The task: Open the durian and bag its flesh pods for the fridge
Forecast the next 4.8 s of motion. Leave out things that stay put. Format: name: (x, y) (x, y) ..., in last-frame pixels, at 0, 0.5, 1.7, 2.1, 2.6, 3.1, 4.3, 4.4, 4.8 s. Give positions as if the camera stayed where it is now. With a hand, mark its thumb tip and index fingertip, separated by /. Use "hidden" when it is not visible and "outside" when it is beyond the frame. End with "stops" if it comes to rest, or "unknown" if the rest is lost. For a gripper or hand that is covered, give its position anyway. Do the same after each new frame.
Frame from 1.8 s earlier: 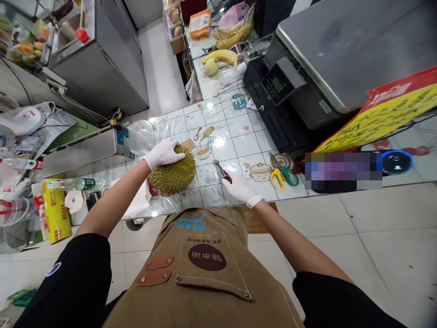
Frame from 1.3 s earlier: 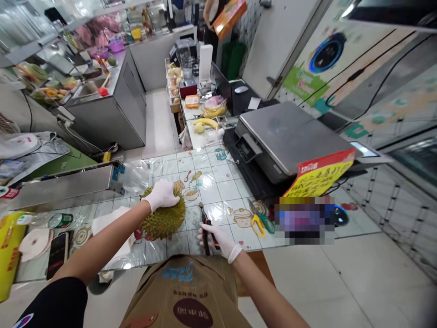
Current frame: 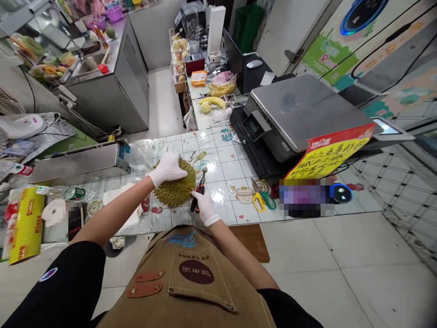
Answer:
spiky green durian: (175, 184) (168, 183) (165, 186) stops
orange and black handled pliers: (199, 192) (197, 196) (197, 215) (197, 216) (193, 212) (192, 207) (190, 205) stops
left hand: (182, 173)/(180, 164) (158, 188)/(152, 174) (157, 198)/(145, 185) (158, 198)/(147, 185) (158, 199)/(146, 186) (157, 198)/(147, 184) (154, 199)/(144, 185) (154, 199)/(144, 185) (150, 195)/(140, 182)
right hand: (190, 191)/(195, 189) (193, 204)/(194, 190) (200, 224)/(198, 204) (199, 225)/(197, 205) (195, 221)/(194, 203) (193, 216)/(193, 197) (195, 216)/(193, 199) (195, 216)/(193, 199) (189, 213)/(187, 198)

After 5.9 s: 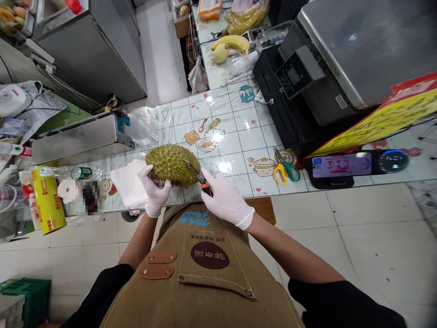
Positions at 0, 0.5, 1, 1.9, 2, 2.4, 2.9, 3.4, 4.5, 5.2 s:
orange and black handled pliers: (202, 180) (204, 181) (204, 180) (207, 188) (207, 189) (202, 187) (198, 188) stops
left hand: (166, 180)/(152, 166) (167, 181)/(154, 168) (165, 182)/(152, 168) (167, 190)/(154, 177) (167, 189)/(154, 177) (166, 189)/(153, 178) (165, 191)/(151, 180) (158, 191)/(148, 180) (176, 173)/(176, 170) (168, 159)/(169, 162)
right hand: (205, 190)/(202, 172) (208, 191)/(204, 177) (212, 190)/(207, 181) (213, 198)/(205, 176) (212, 198)/(206, 176) (206, 197)/(201, 175) (203, 197)/(200, 177) (206, 196)/(199, 178) (204, 194)/(198, 177) (207, 198)/(199, 180)

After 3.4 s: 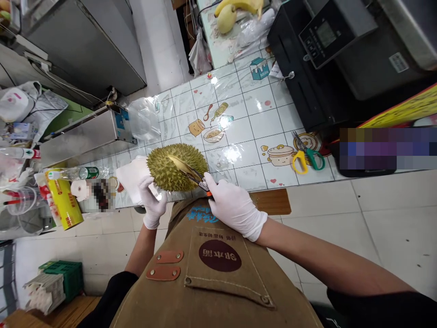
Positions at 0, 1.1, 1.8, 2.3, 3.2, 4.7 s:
spiky green durian: (177, 168) (181, 166) (179, 166) (179, 164) (169, 164) (165, 161)
orange and black handled pliers: (204, 186) (203, 186) (205, 187) (234, 153) (244, 151) (244, 151)
left hand: (163, 190)/(151, 180) (179, 172)/(179, 167) (169, 157)/(170, 160) (165, 150)/(168, 154) (156, 142)/(158, 140) (174, 173)/(156, 161)
right hand: (214, 193)/(206, 173) (211, 192)/(204, 173) (215, 195)/(205, 176) (234, 164)/(239, 156) (184, 172)/(178, 146) (182, 166)/(178, 147)

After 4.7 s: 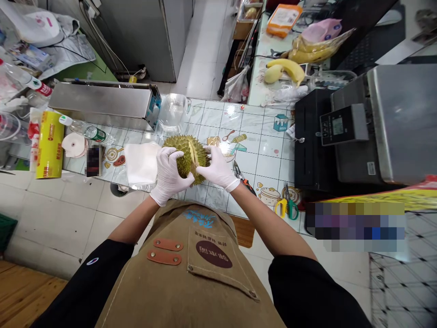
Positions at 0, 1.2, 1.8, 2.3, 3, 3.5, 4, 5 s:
spiky green durian: (186, 158) (186, 156) (186, 157) (187, 157) (186, 154) (187, 149) (188, 149) (199, 148)
left hand: (188, 171)/(182, 154) (187, 170)/(183, 152) (189, 173)/(187, 155) (193, 175)/(189, 157) (186, 171)/(182, 154) (182, 167)/(177, 149) (179, 169)/(173, 150) (185, 165)/(178, 144)
right hand: (197, 168)/(201, 151) (193, 171)/(199, 149) (195, 172)/(202, 153) (196, 174)/(205, 155) (196, 170)/(204, 153) (199, 163)/(207, 148) (202, 163)/(212, 148) (220, 164)/(226, 150)

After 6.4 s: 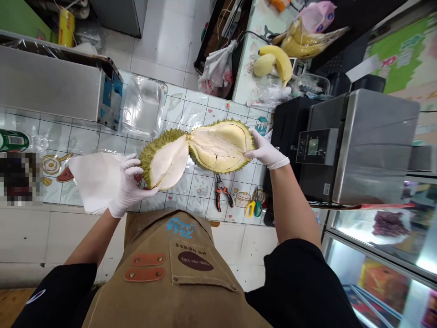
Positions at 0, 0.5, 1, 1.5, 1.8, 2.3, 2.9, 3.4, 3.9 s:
spiky green durian: (196, 153) (200, 149) (219, 137) (221, 134) (221, 135) (219, 138) (218, 148) (214, 149) (220, 158)
left hand: (156, 184)/(138, 171) (202, 178)/(207, 163) (209, 166)/(219, 147) (211, 166)/(218, 148) (211, 165)/(218, 148) (222, 170)/(228, 152) (164, 158)/(160, 144) (173, 156)/(163, 137) (177, 160)/(171, 138)
right hand: (242, 155)/(237, 132) (245, 144)/(236, 128) (249, 135)/(235, 123) (249, 134)/(233, 122) (249, 134)/(233, 121) (249, 136)/(232, 123) (257, 144)/(246, 133) (248, 134)/(244, 129) (254, 146)/(253, 140)

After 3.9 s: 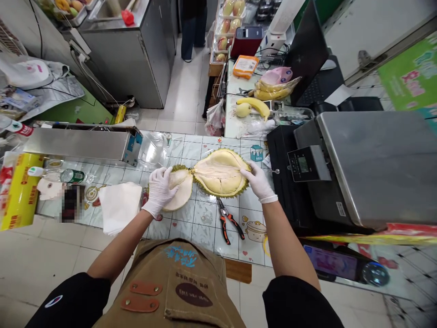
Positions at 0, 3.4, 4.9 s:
spiky green durian: (203, 179) (168, 204) (192, 189)
red-handled knife: hidden (132, 252) (207, 193)
left hand: (176, 185)/(171, 168) (122, 261)/(132, 262) (161, 189)/(161, 183)
right hand: (238, 169)/(239, 165) (125, 232)/(125, 236) (200, 184)/(207, 183)

